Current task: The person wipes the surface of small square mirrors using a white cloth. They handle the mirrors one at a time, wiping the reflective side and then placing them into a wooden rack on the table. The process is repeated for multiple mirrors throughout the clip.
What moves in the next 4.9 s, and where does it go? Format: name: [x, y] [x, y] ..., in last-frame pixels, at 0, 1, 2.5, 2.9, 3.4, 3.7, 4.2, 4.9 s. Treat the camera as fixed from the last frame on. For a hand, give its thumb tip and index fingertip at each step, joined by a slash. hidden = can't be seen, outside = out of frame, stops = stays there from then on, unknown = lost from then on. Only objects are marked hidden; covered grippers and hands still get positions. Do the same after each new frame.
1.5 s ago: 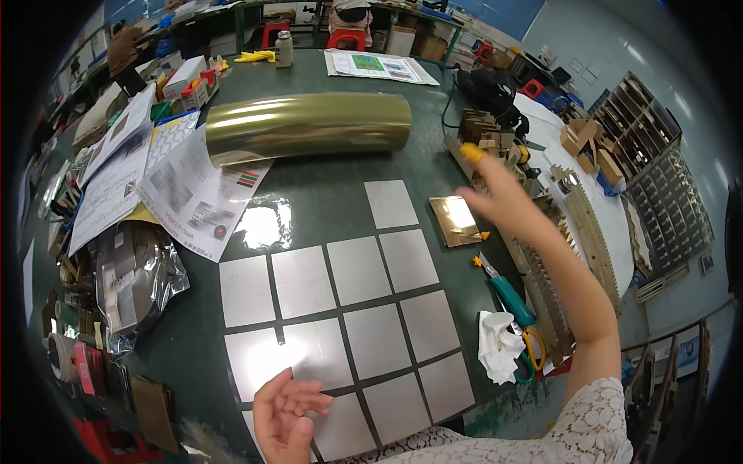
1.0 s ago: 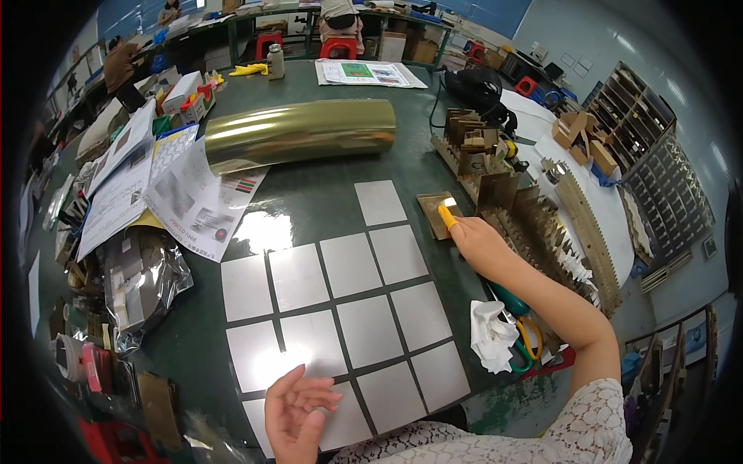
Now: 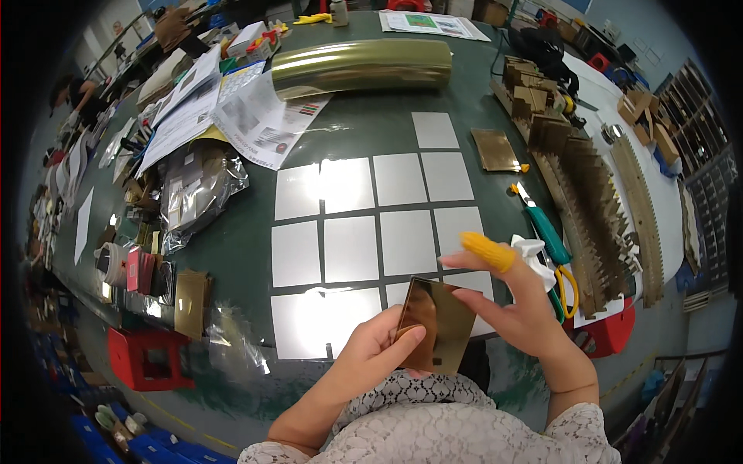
square gold mirror: [437, 324] [419, 318] [390, 326] [300, 306] [184, 325] [169, 355] [238, 335] [409, 312]
clear protective film: hidden [421, 300] [390, 320] [324, 342] [257, 388] [228, 339] hidden hidden
left hand: [421, 330]/[431, 324] [413, 329]/[419, 315] [344, 297]/[408, 282] [251, 300]/[294, 254] [159, 340]/[160, 301] [153, 372]/[157, 333] [197, 339]/[244, 307] [359, 294]/[430, 299]
right hand: [463, 296]/[463, 242] [432, 324]/[430, 311] [415, 341]/[416, 310] [377, 369]/[366, 349] [293, 389]/[266, 357] [228, 315]/[219, 293] [273, 311]/[258, 284] [524, 259]/[541, 259]

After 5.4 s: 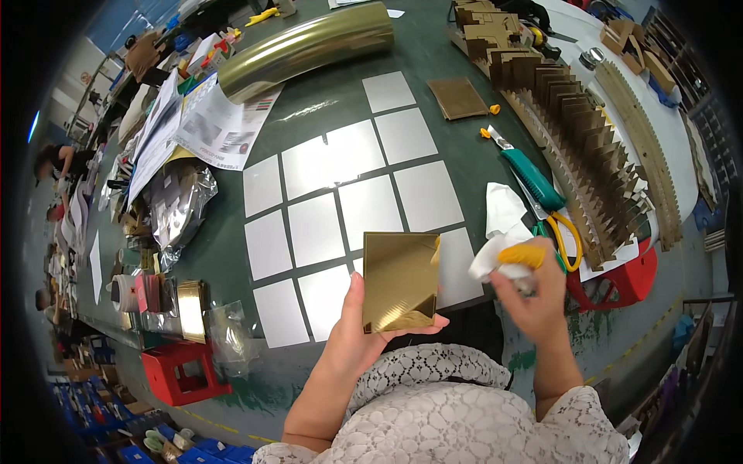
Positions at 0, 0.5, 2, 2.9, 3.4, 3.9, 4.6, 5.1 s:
square gold mirror: [401, 282] [397, 289] [396, 290] [407, 304] [392, 305] [403, 322] [387, 299] [381, 299]
white wiping cloth: [497, 261] [434, 294] [475, 279] [421, 236] [460, 219] [390, 281] [448, 282] [463, 285]
left hand: [352, 269]/[419, 268] [350, 276]/[412, 272] [337, 272]/[413, 263] [362, 287]/[429, 288] [339, 283]/[417, 284] [362, 290]/[427, 292] [334, 280]/[407, 281] [328, 280]/[404, 278]
right hand: [492, 278]/[507, 257] [439, 308]/[459, 300] [469, 287]/[489, 270] [425, 240]/[448, 236] [461, 220]/[491, 223] [398, 303]/[425, 291] [455, 297]/[477, 288] [468, 297]/[485, 282]

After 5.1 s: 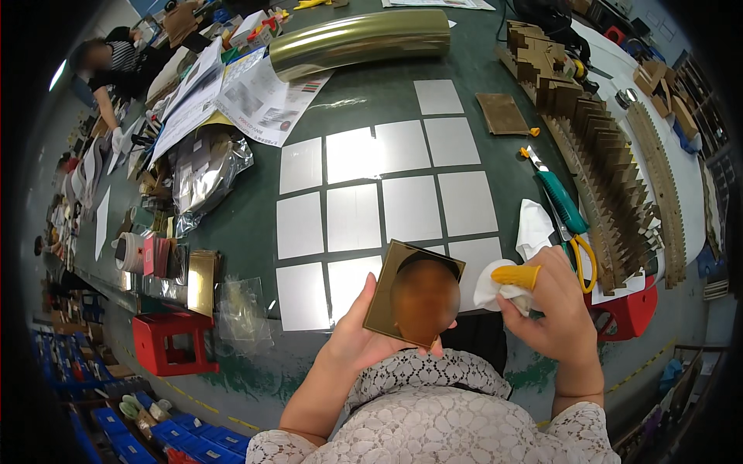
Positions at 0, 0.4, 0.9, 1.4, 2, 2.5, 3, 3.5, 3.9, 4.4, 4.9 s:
square gold mirror: [414, 293] [417, 302] [421, 307] [425, 286] [409, 279] [406, 276] [395, 275] [383, 275] [380, 277] [391, 300] [413, 298]
white wiping cloth: [499, 288] [464, 280] [421, 296] [402, 350] [410, 364] [413, 356] [474, 263] [523, 161] [523, 168] stops
white wiping cloth: [534, 227] [534, 227] [534, 227] [534, 227] [534, 227] [534, 227] [534, 227] [534, 227] [547, 240] [599, 332] [662, 390]
left hand: [365, 268]/[438, 276] [378, 276]/[444, 290] [383, 280]/[447, 293] [381, 272]/[430, 273] [366, 263]/[428, 258] [361, 261]/[425, 255] [348, 261]/[415, 256] [338, 259]/[404, 256] [332, 260]/[403, 260] [343, 275]/[423, 287] [355, 273]/[444, 281]
right hand: [501, 300]/[521, 286] [470, 295]/[489, 281] [430, 320]/[444, 303] [423, 368]/[423, 359] [418, 388]/[431, 372] [418, 371]/[432, 357] [480, 280]/[488, 258] [547, 175]/[552, 166] [550, 203]/[557, 197] [604, 270]/[592, 248] [640, 266]/[640, 249]

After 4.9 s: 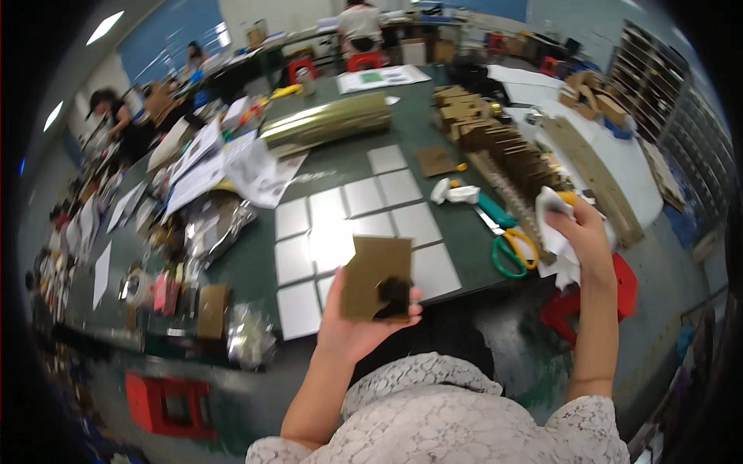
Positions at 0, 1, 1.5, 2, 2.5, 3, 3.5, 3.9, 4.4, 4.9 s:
square gold mirror: [377, 278] [349, 244] [346, 247] [354, 251] [360, 253] [362, 255] [368, 261] [359, 259] [358, 257] [373, 271]
white wiping cloth: [557, 234] [535, 117] [431, 197] [414, 256] [413, 260] [404, 251] [393, 256] [398, 287] [432, 268] [431, 240]
left hand: [335, 266]/[396, 261] [366, 280]/[328, 216] [370, 282]/[325, 221] [379, 289]/[337, 221] [382, 292]/[344, 223] [385, 294]/[349, 225] [387, 301]/[357, 229] [376, 299]/[347, 226] [368, 301]/[340, 226] [342, 259]/[390, 252]
right hand: [545, 213]/[542, 204] [553, 125]/[543, 119] [464, 228]/[456, 217] [430, 286]/[415, 269] [432, 286]/[416, 272] [421, 279]/[410, 266] [413, 282]/[398, 271] [415, 307]/[413, 297] [437, 297]/[442, 285] [446, 271]/[439, 258]

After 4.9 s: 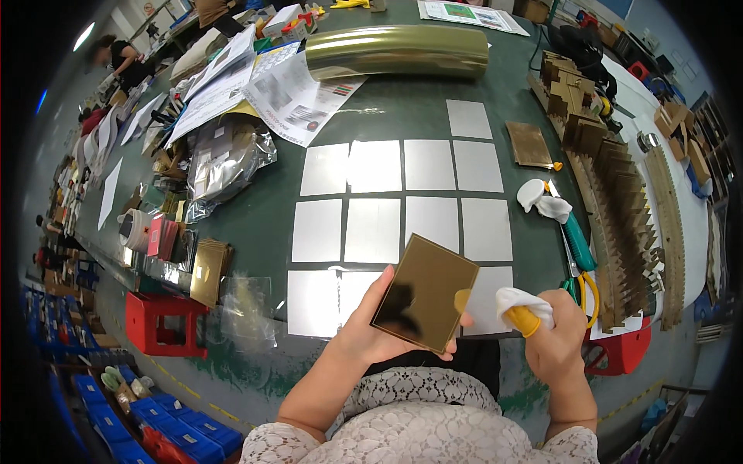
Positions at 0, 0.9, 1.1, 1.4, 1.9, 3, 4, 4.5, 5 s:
square gold mirror: [425, 293] [448, 320] [449, 319] [450, 319] [444, 318] [428, 309] [420, 289] [413, 299] [412, 330]
white wiping cloth: [521, 306] [488, 275] [470, 301] [490, 265] [530, 253] [474, 282] [563, 275] [562, 289] [560, 323]
left hand: [387, 264]/[455, 273] [420, 285]/[478, 312] [422, 285]/[478, 311] [421, 287]/[478, 313] [408, 284]/[468, 312] [399, 276]/[456, 297] [381, 266]/[445, 271] [369, 275]/[438, 281] [364, 306]/[438, 308]
right hand: [512, 322]/[511, 307] [495, 307]/[484, 282] [477, 332]/[467, 310] [501, 293]/[487, 268] [540, 273]/[531, 254] [489, 313]/[485, 295] [567, 278]/[567, 266] [566, 299]/[591, 268] [423, 383]/[451, 311]

